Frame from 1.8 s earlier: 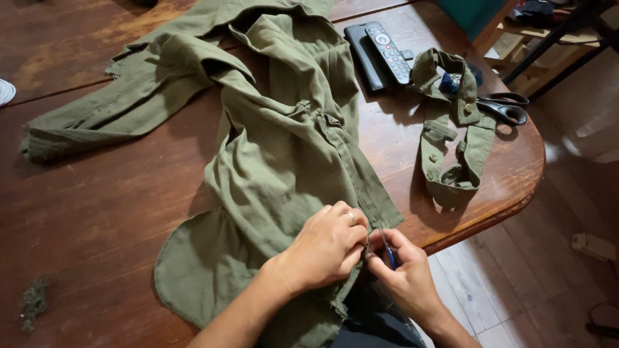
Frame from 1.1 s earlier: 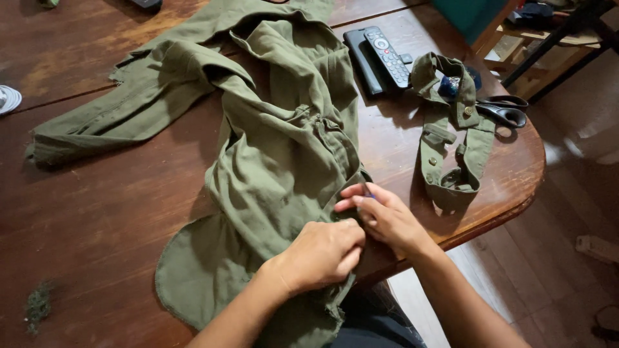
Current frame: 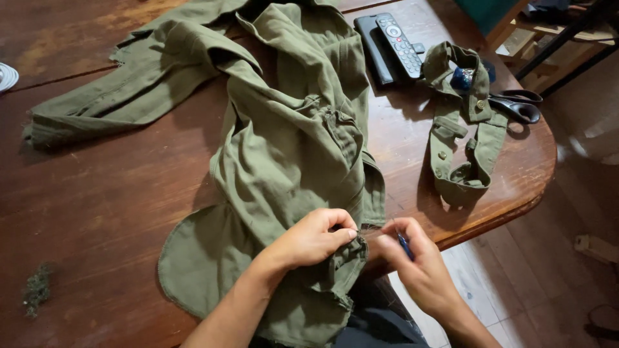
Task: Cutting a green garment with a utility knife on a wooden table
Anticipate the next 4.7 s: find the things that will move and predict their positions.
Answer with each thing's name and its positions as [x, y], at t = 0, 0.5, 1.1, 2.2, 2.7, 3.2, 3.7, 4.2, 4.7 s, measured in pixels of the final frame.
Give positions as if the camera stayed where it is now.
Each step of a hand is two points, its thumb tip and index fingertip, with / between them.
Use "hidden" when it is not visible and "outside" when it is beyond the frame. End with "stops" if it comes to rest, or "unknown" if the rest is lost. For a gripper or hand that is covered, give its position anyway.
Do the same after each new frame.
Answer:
blue-handled thread snips: [405, 246] [384, 274] [385, 275] [367, 250] [366, 248] [366, 249] [375, 269] [387, 275] [399, 234]
right hand: [383, 237]/[383, 235] [377, 250]/[362, 270] [376, 249]/[363, 270] [365, 250]/[365, 268] [367, 252]/[367, 271] [368, 251]/[363, 269] [374, 248]/[361, 265] [375, 250]/[371, 267] [371, 240]/[388, 233]

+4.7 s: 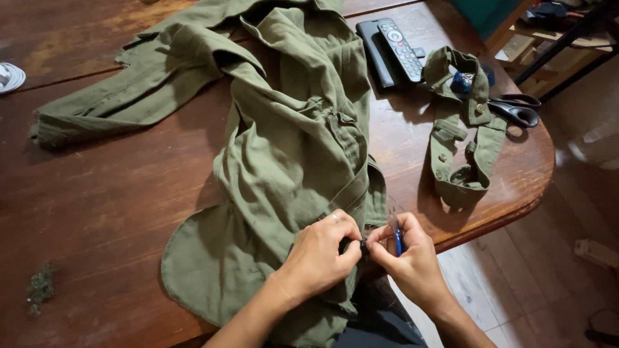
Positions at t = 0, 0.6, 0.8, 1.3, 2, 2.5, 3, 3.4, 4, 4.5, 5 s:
blue-handled thread snips: [398, 237] [395, 238] [394, 235] [406, 270] [391, 276] [391, 277] [379, 271] [379, 272] [372, 257] [404, 241] [398, 239]
right hand: [370, 242]/[387, 236] [370, 241]/[378, 234] [370, 239]/[378, 232] [399, 243]/[383, 267] [383, 256]/[378, 276] [382, 256]/[376, 277] [372, 258]/[381, 281] [375, 254]/[374, 279] [373, 255]/[380, 280] [372, 245]/[387, 241] [371, 241]/[376, 235]

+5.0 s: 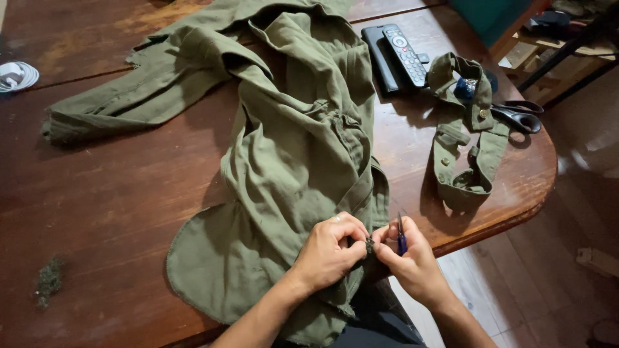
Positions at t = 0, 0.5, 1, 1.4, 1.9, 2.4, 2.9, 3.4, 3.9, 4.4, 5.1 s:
blue-handled thread snips: [401, 241] [408, 241] [396, 278] [391, 275] [390, 275] [390, 274] [389, 274] [387, 273] [385, 270] [397, 251] [400, 241]
right hand: [374, 242]/[379, 237] [377, 245]/[387, 241] [392, 256]/[375, 275] [388, 255]/[375, 275] [387, 254]/[374, 273] [387, 252]/[373, 272] [386, 251]/[374, 270] [382, 249]/[373, 268] [378, 250]/[377, 272] [378, 249]/[375, 251] [385, 241]/[384, 253]

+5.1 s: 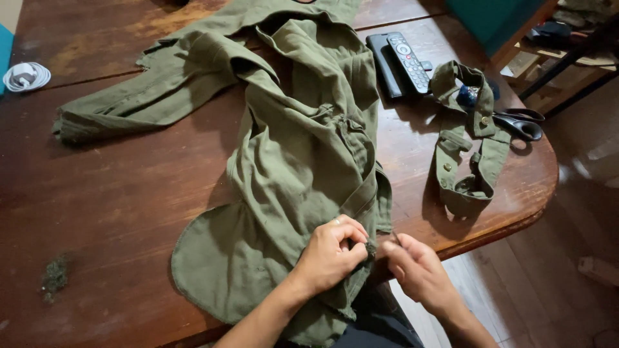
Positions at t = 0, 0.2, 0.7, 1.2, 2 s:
blue-handled thread snips: [400, 246] [406, 275] [390, 274] stops
right hand: [386, 245]/[385, 257] [400, 251]/[381, 272] [385, 253]/[376, 273] [386, 253]/[377, 273] [381, 253]/[378, 274]

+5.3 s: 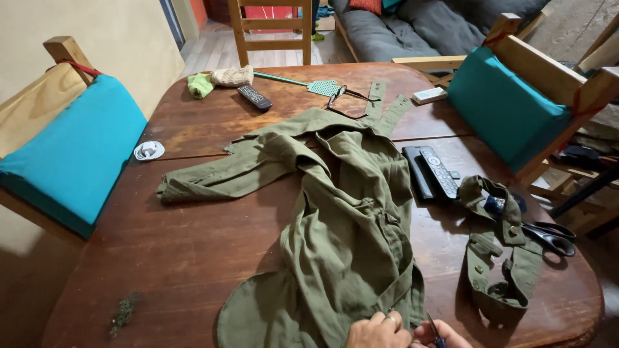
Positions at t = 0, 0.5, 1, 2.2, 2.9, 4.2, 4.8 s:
olive green shirt: [339, 230] [338, 228] [347, 239] stops
blue-handled thread snips: hidden [437, 331] outside [436, 343] [436, 343] [433, 346] outside
left hand: [404, 335]/[396, 337] [407, 335]/[397, 333] [398, 337]/[398, 342] [396, 339]/[395, 342] [395, 343]/[399, 345] stops

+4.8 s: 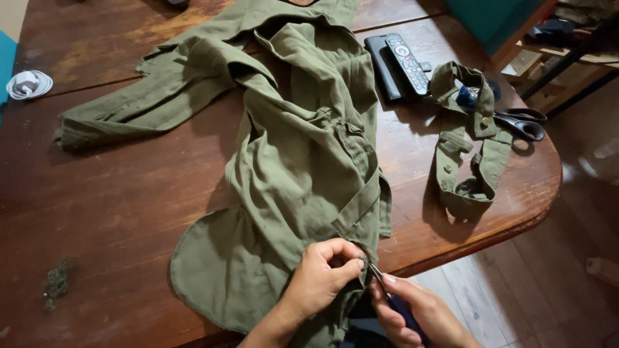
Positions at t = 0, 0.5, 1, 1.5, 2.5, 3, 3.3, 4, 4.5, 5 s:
blue-handled thread snips: [396, 303] [395, 297] [391, 293] stops
right hand: [383, 276]/[374, 296] [384, 272]/[378, 294] [383, 271]/[376, 292] [381, 267]/[369, 287] [378, 264]/[366, 288] [377, 261]/[366, 286] [381, 260]/[367, 283] [379, 266]/[370, 292] stops

